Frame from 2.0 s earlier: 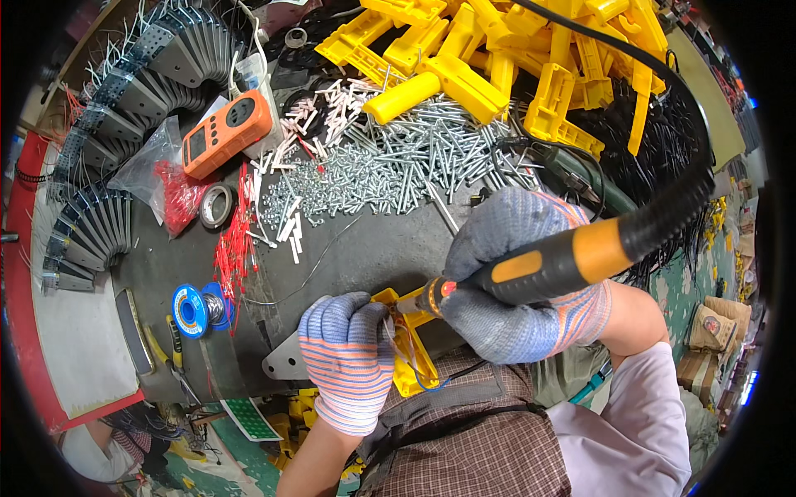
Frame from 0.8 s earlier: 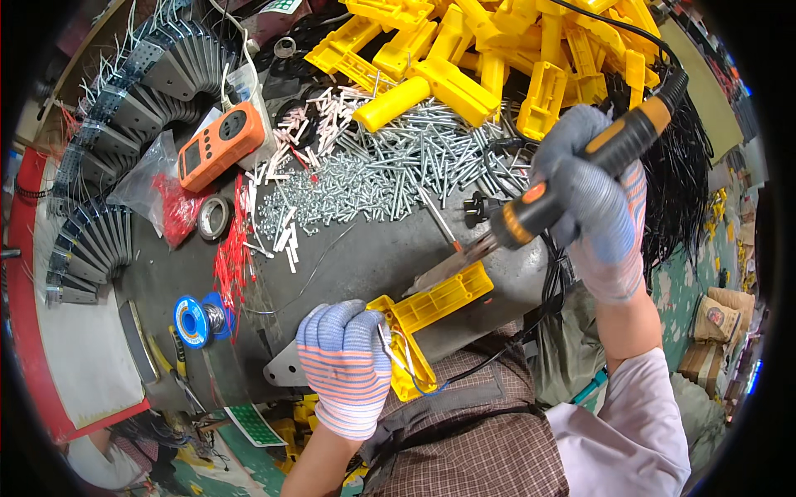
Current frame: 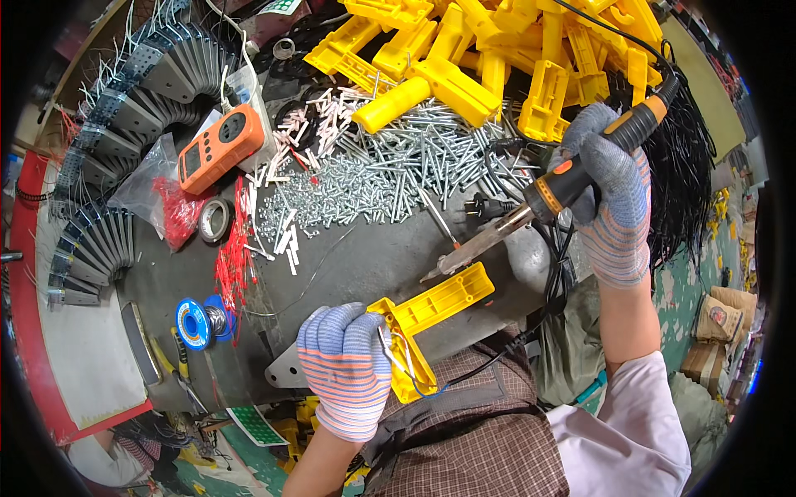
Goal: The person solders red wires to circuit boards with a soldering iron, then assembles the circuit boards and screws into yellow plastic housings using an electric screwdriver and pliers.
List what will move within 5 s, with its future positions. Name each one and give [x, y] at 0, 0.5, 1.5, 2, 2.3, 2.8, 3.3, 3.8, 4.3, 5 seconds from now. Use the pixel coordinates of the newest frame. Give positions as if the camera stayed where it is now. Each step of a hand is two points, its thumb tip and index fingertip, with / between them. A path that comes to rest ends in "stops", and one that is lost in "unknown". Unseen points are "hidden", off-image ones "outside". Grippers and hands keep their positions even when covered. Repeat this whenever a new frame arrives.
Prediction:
black and orange soldering iron: [562, 186] [559, 190] [538, 270] [513, 311] [510, 320] [511, 318] [554, 261] [577, 215] [570, 218] [567, 221]
right hand: [589, 143]/[571, 137] [586, 145]/[573, 138] [475, 321]/[490, 285] [434, 351]/[464, 332] [456, 346]/[442, 322] [447, 363]/[440, 338] [487, 316]/[496, 281] [601, 171]/[596, 172] [591, 186]/[588, 176] [585, 189]/[583, 179]

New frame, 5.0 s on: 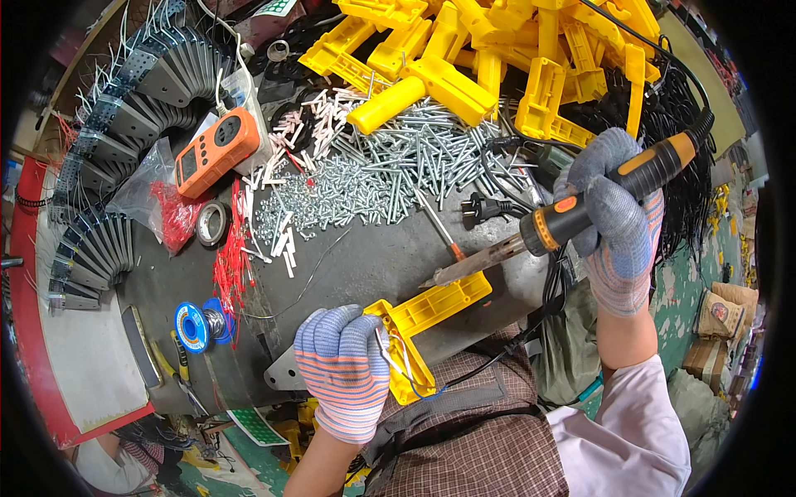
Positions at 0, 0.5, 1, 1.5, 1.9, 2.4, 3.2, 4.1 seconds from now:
black and orange soldering iron: [565, 220] [562, 223] [561, 224] [560, 225] [556, 224] [544, 209] [318, 89] [304, 79]
yellow housing with metal heating plate: [388, 339] [388, 339] [388, 339] [388, 339] [389, 340] [389, 338] [380, 336] [378, 325]
black power cord with plug: [551, 271] [551, 271] [551, 271] [551, 271] [551, 271] [551, 271] [551, 271] [559, 299]
left hand: [371, 332]/[369, 323] [373, 332]/[369, 322] [371, 333]/[369, 323] [371, 332]/[369, 323] [376, 336]/[370, 323] [377, 336]/[373, 319] [385, 380]/[341, 345] [366, 364]/[329, 337]
right hand: [583, 188]/[580, 177] [577, 194]/[579, 179] [574, 194]/[576, 181] [574, 197]/[576, 181] [573, 194]/[576, 184] [558, 179]/[559, 171] [318, 111]/[294, 73] [514, 217]/[516, 193]

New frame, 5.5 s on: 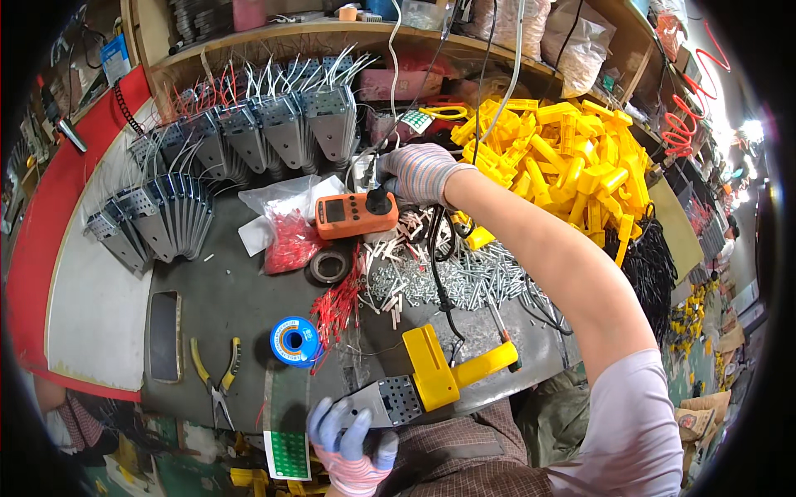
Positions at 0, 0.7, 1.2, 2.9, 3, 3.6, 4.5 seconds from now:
black power cord with plug: [438, 242] [427, 251] [427, 251] [427, 251] [427, 251] [430, 241] [585, 306]
left hand: [399, 435]/[362, 410] [318, 479]/[292, 458] [321, 486]/[298, 468] [392, 426]/[380, 404] [394, 425]/[380, 401] [415, 422]/[383, 387] [379, 415]/[382, 400]
right hand: [391, 189]/[386, 178] [381, 192]/[375, 184] [382, 189]/[377, 182] [380, 199]/[375, 194] [379, 201]/[375, 195] [382, 206]/[383, 201] [602, 254]/[603, 245]

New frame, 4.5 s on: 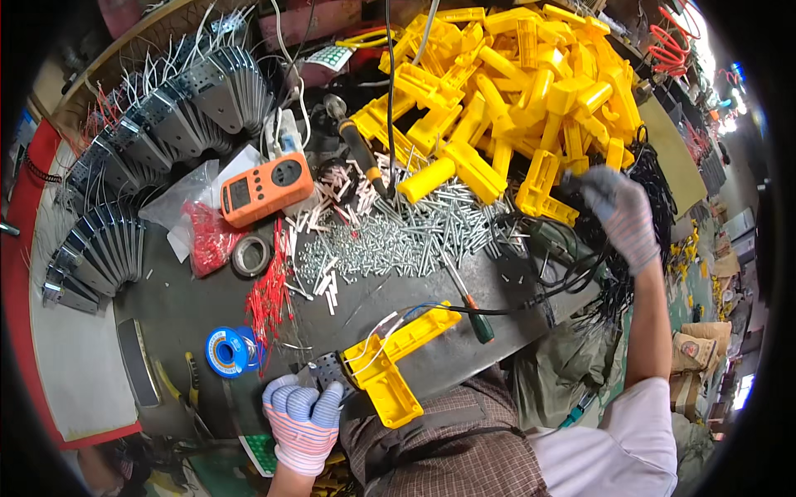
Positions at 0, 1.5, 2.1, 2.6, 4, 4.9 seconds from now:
yellow housing with metal heating plate: [368, 363] [375, 372] [377, 369] [377, 367] [378, 370] [381, 373]
black power cord with plug: [566, 255] [525, 261] [521, 258] [521, 258] [516, 262] [516, 262]
left hand: [340, 404]/[336, 392] [381, 401]/[367, 393] [384, 406]/[367, 394] [385, 395]/[365, 389] [399, 411]/[403, 400] [391, 395]/[409, 358]
right hand: [583, 190]/[583, 178] [514, 340]/[513, 326] [479, 338]/[471, 327] [483, 343]/[479, 328] [442, 391]/[430, 380] [468, 354]/[475, 344]

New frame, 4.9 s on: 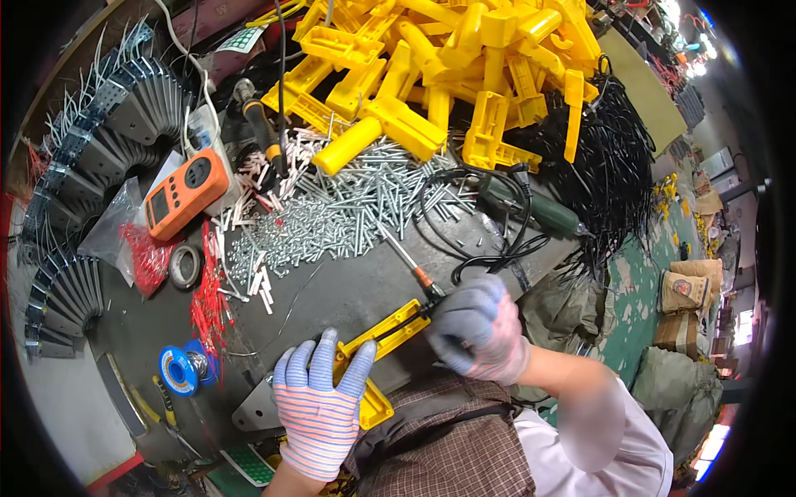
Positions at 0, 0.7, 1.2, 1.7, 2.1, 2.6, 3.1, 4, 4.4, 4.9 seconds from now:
yellow housing with metal heating plate: [336, 370] [347, 364] [342, 365] [343, 367] [342, 368] [347, 373] [319, 367] [330, 367] [318, 365] [318, 365]
yellow plastic housing cover: [485, 139] [485, 139] [477, 144] [560, 143] [493, 287] [396, 370] [352, 359] [355, 367] [354, 356] [354, 356]
left hand: [357, 389]/[367, 348] [364, 382]/[375, 342] [353, 381]/[361, 342] [358, 386]/[370, 346] [364, 381]/[373, 341] [363, 373]/[362, 339] [386, 419]/[357, 396] [418, 388]/[405, 376] [294, 315]/[293, 293] [284, 276]/[284, 263]
right hand: [434, 337]/[438, 327] [449, 215]/[448, 199] [494, 169]/[498, 151] [534, 169]/[515, 157] [429, 298]/[432, 300] [393, 379]/[381, 330] [397, 346]/[368, 320] [293, 335]/[291, 312] [336, 261]/[331, 254] [346, 253]/[336, 243]

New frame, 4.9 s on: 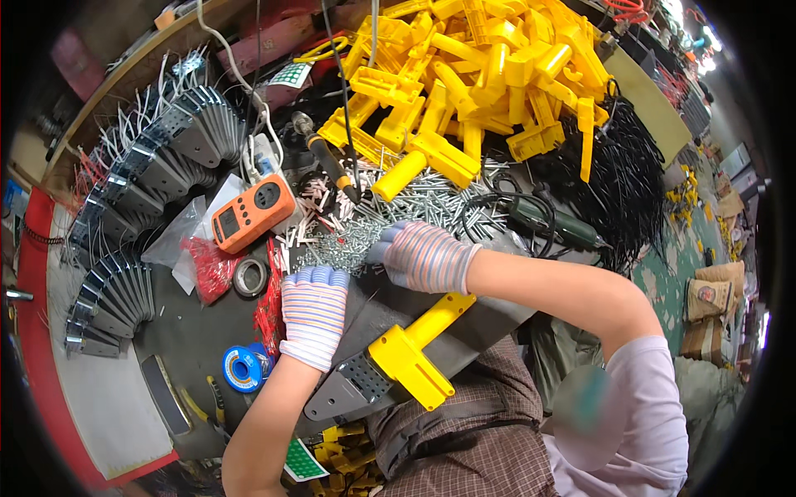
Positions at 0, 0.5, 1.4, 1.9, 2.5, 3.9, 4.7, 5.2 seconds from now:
yellow plastic housing cover: [404, 355] [404, 355] [404, 355] [404, 355] [404, 355] [404, 355] [423, 352] [438, 363]
left hand: [336, 291]/[336, 280] [333, 285]/[331, 271] [344, 390]/[337, 382] [431, 411]/[422, 409] [444, 412]/[435, 404] [357, 280]/[351, 269] [432, 303]/[434, 284] [441, 314]/[457, 271]
right hand: [393, 270]/[384, 262] [410, 262]/[399, 253] [375, 273]/[371, 268] [464, 394]/[459, 385] [465, 392]/[460, 380] [409, 254]/[400, 245] [465, 328]/[464, 313] [465, 331]/[464, 316]

